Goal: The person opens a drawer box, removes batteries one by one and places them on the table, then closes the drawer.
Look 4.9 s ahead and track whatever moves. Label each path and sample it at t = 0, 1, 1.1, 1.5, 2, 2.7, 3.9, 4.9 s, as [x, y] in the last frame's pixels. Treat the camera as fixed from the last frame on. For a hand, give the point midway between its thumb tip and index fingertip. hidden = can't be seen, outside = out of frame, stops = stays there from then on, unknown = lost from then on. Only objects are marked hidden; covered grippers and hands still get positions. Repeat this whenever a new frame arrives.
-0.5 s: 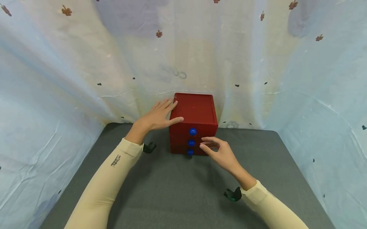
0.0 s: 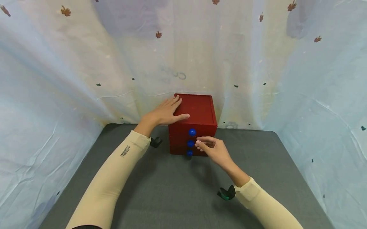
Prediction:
red drawer with blue knob: [193, 130] [193, 130] [193, 130] [193, 130] [193, 130] [193, 131] [193, 137] [193, 144]
right hand: [194, 142] [189, 138] [189, 137] [189, 136] [188, 134] [189, 134] [189, 146] [189, 157]

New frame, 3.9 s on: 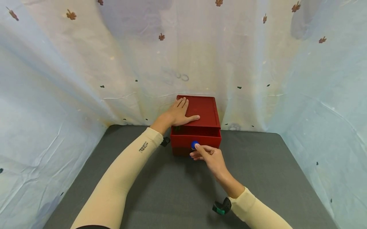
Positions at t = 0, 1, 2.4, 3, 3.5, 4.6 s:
red drawer with blue knob: [196, 139] [196, 146] [195, 152] stops
right hand: [192, 147] [192, 159] [191, 174] [191, 178] [191, 181] [194, 165]

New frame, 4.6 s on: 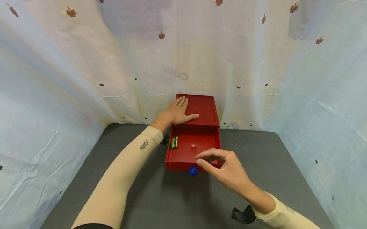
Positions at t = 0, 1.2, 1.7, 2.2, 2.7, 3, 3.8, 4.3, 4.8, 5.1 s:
green and yellow battery: [176, 142] [176, 142] [176, 142] [176, 142] [176, 142] [182, 143] [184, 145] [191, 145] [201, 141] [209, 137]
right hand: [194, 162] [176, 139] [175, 141] [175, 141] [175, 142] [174, 143] [175, 145] [178, 145] [186, 144] [191, 141]

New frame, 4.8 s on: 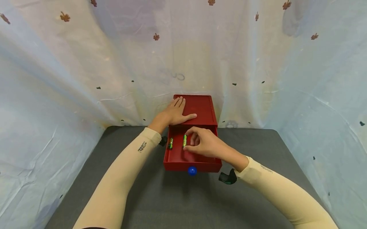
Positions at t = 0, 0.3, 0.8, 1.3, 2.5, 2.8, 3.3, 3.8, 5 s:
green and yellow battery: [185, 141] [190, 138] [201, 135] [213, 133] [230, 140] [229, 144] [227, 149] [226, 151] [225, 153]
right hand: [183, 144] [188, 141] [199, 140] [212, 136] [228, 142] [227, 146] [226, 151] [224, 152] [224, 153]

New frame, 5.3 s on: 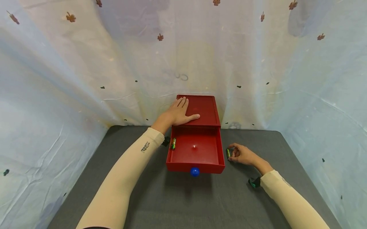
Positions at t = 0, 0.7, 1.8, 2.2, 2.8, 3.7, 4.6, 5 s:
right hand: [227, 154] [228, 147] [224, 138] [218, 136] [200, 138] [181, 143] [176, 144] [175, 144]

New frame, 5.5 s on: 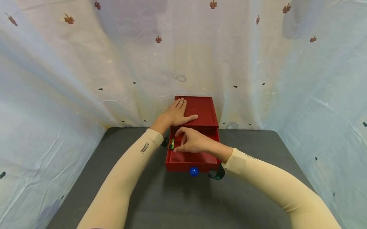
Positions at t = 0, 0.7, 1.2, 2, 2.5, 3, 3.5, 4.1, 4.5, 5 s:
green and yellow battery: [173, 145] [173, 145] [173, 145] [173, 147] [176, 147] [185, 145] [194, 141] [204, 137] [214, 135] [226, 134]
right hand: [173, 144] [171, 144] [171, 145] [170, 148] [173, 148] [183, 146] [192, 143] [203, 139] [212, 138] [224, 137]

